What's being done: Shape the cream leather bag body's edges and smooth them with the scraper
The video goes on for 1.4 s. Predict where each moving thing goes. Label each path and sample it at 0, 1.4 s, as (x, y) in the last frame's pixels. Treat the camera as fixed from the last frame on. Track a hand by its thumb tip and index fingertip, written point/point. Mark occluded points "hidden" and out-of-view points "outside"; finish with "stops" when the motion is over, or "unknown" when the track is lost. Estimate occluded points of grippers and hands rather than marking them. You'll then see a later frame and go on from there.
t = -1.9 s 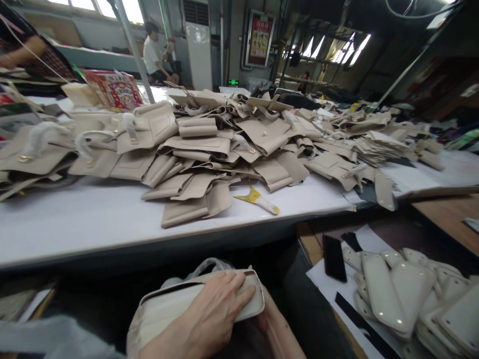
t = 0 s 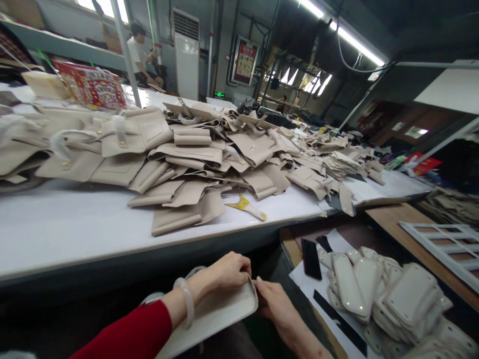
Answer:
cream leather bag body: (210, 314) (195, 319)
left hand: (243, 278)/(250, 282) (187, 299)/(205, 277)
right hand: (253, 279)/(246, 299) (238, 280)/(233, 265)

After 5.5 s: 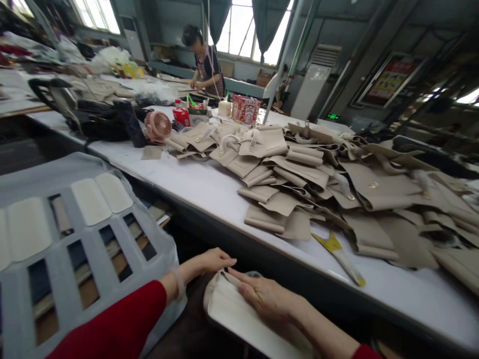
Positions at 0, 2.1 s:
left hand: (242, 262)/(232, 273) (291, 354)/outside
right hand: (240, 286)/(231, 269) outside

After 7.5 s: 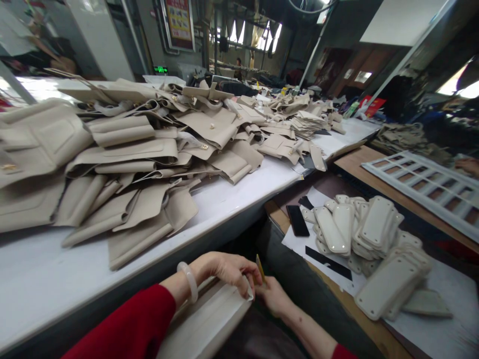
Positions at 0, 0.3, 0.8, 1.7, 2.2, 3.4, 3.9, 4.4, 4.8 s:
cream leather bag body: (207, 321) (207, 322) (207, 321) (210, 320) (207, 323) (212, 315) (214, 313) (205, 326) (204, 333)
yellow scraper with white handle: (261, 271) (289, 320) (263, 321) (250, 320) (240, 316) (238, 264) (235, 258) (236, 261) (258, 276)
left hand: (248, 309)/(261, 289) (249, 306)/(264, 285) (248, 303)/(262, 273) (245, 299)/(263, 264) (247, 288)/(261, 257) (235, 270)/(240, 278) (234, 270)/(231, 291) (233, 273)/(234, 281) (233, 276)/(232, 275)
right hand: (255, 283)/(257, 283) (281, 304)/(280, 310) (256, 308)/(255, 320) (247, 303)/(242, 320) (239, 295)/(237, 322) (240, 258)/(223, 282) (258, 294)/(232, 296) (234, 268)/(239, 272) (257, 270)/(264, 273)

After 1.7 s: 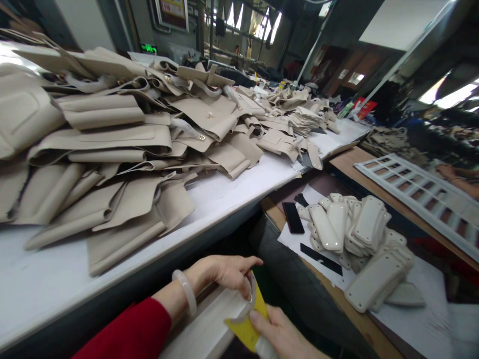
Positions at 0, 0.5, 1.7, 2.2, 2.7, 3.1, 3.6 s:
cream leather bag body: (208, 327) (205, 331) (212, 323) (215, 323) (203, 334) (203, 345) (206, 334)
yellow scraper with white handle: (253, 327) (242, 322) (238, 265) (237, 261) (235, 261) (260, 278) (248, 264)
left hand: (247, 304)/(263, 264) (249, 292)/(261, 257) (237, 274)/(241, 282) (235, 274)/(232, 296) (234, 278)/(234, 284) (234, 280)/(232, 277) (234, 283)/(239, 261)
right hand: (250, 311)/(243, 325) (242, 302)/(237, 328) (240, 260)/(222, 285) (264, 301)/(234, 303) (233, 269)/(237, 273) (260, 273)/(265, 275) (231, 260)/(243, 251)

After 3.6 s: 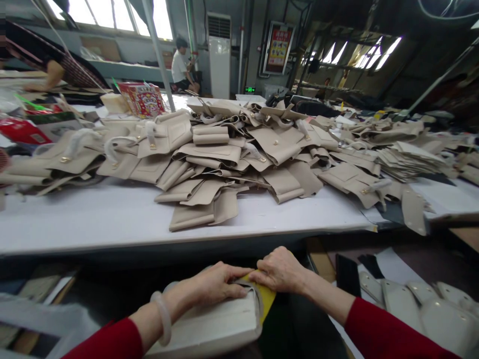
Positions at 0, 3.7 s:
cream leather bag body: (210, 321) (179, 323)
yellow scraper with white handle: (266, 291) (153, 296)
left hand: (245, 296)/(257, 281) (122, 293)/(146, 290)
right hand: (250, 275)/(265, 276) (115, 308)/(150, 290)

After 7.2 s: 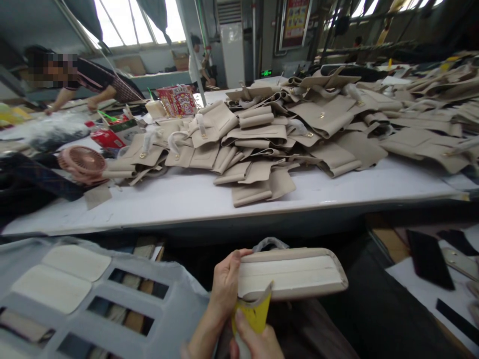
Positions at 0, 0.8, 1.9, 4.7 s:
yellow scraper with white handle: (251, 319) (258, 308) (318, 181) (325, 186)
left hand: (236, 252)/(248, 254) (245, 248)/(250, 262) (246, 276)/(236, 255) unknown
right hand: (238, 306)/(233, 344) (246, 295)/(237, 331) (321, 188)/(319, 185) outside

